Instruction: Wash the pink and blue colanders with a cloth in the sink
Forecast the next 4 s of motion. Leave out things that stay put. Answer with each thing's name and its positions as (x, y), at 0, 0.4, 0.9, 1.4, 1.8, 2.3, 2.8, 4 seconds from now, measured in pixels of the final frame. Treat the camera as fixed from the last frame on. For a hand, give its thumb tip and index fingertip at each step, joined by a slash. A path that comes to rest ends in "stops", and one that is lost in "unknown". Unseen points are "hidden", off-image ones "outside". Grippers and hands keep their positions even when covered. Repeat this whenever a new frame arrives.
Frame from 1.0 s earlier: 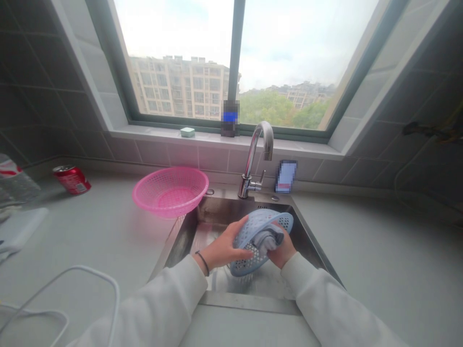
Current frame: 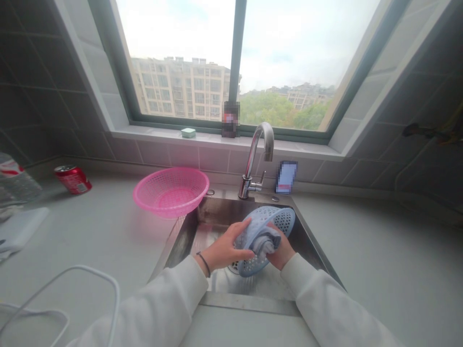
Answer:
light gray cloth: (265, 242) (266, 242) (263, 247) (269, 241) (274, 237) (265, 240) (273, 237) hidden

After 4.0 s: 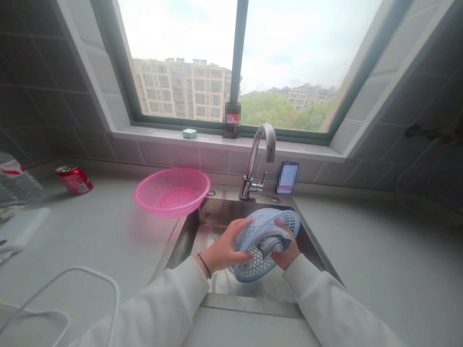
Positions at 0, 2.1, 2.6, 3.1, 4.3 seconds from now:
blue plastic colander: (264, 243) (264, 232) (266, 233) (266, 238) (262, 238)
light gray cloth: hidden (280, 241) (277, 241) (268, 244) (278, 238)

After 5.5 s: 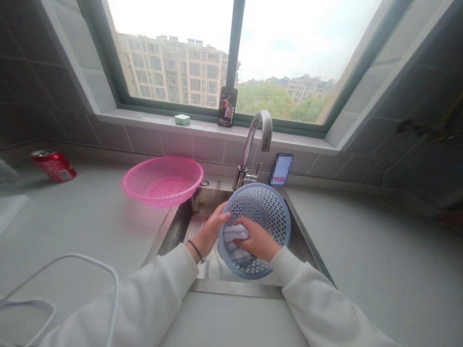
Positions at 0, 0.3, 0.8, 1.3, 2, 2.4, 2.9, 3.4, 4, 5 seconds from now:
light gray cloth: (237, 239) (260, 212) (257, 212) (261, 210) (240, 229) (262, 213) (260, 224) (247, 238) (249, 233) (254, 217)
left hand: (231, 214)/(236, 202) (235, 216)/(242, 203) (235, 217)/(240, 200) (240, 222)/(243, 204) (240, 223)/(242, 209) (240, 224)/(239, 208) (242, 230)/(238, 204) (241, 231)/(236, 203) (241, 232)/(237, 201) (238, 222)/(240, 204)
right hand: (236, 240)/(234, 229) (258, 213)/(259, 205) (258, 218)/(255, 208) (261, 218)/(257, 208) (244, 232)/(236, 222) (264, 219)/(260, 211) (261, 225)/(259, 220) (249, 236)/(245, 231) (253, 233)/(249, 228) (257, 220)/(252, 210)

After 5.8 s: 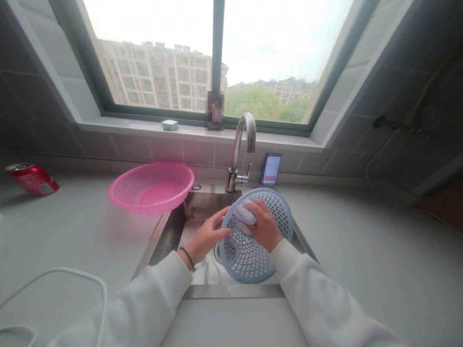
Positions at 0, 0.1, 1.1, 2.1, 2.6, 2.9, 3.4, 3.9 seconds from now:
blue plastic colander: (255, 235) (254, 230) (251, 232) (252, 231) (248, 226) (252, 228) (246, 227) (245, 225)
light gray cloth: (245, 216) (234, 233) (240, 227) (250, 218) (242, 230) (257, 212) (249, 214) (238, 222)
left hand: (234, 230)/(234, 209) (232, 227)/(231, 206) (235, 234)/(231, 207) (236, 235)/(232, 208) (230, 226)/(226, 203) (236, 236)/(232, 207) (228, 221)/(224, 205) (231, 223)/(225, 205)
right hand: (246, 220)/(241, 209) (234, 234)/(227, 225) (239, 225)/(233, 217) (247, 215)/(246, 208) (245, 232)/(243, 229) (253, 209)/(254, 204) (250, 216)/(247, 209) (240, 224)/(235, 215)

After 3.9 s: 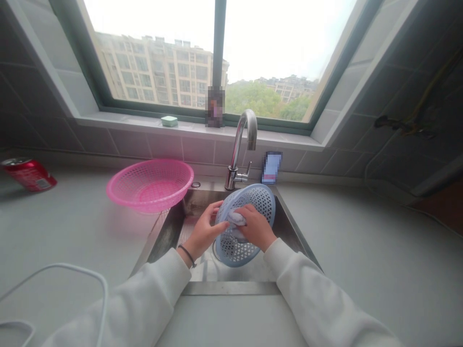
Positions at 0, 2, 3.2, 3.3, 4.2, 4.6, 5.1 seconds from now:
blue plastic colander: (245, 224) (237, 207) (229, 232) (230, 233) (230, 236) (225, 235) (226, 230)
light gray cloth: (237, 221) (285, 204) (238, 228) (252, 215) (255, 211) (244, 226) (239, 229)
left hand: (230, 221)/(225, 204) (203, 199)/(215, 201) (234, 240)/(237, 232) (235, 242)/(237, 233) (232, 238)/(236, 228) (228, 230)/(227, 235) (222, 230)/(225, 231)
right hand: (239, 222)/(235, 214) (278, 198)/(281, 198) (236, 234)/(233, 228) (251, 218)/(246, 211) (256, 216)/(252, 209) (246, 229)/(239, 221) (242, 234)/(235, 226)

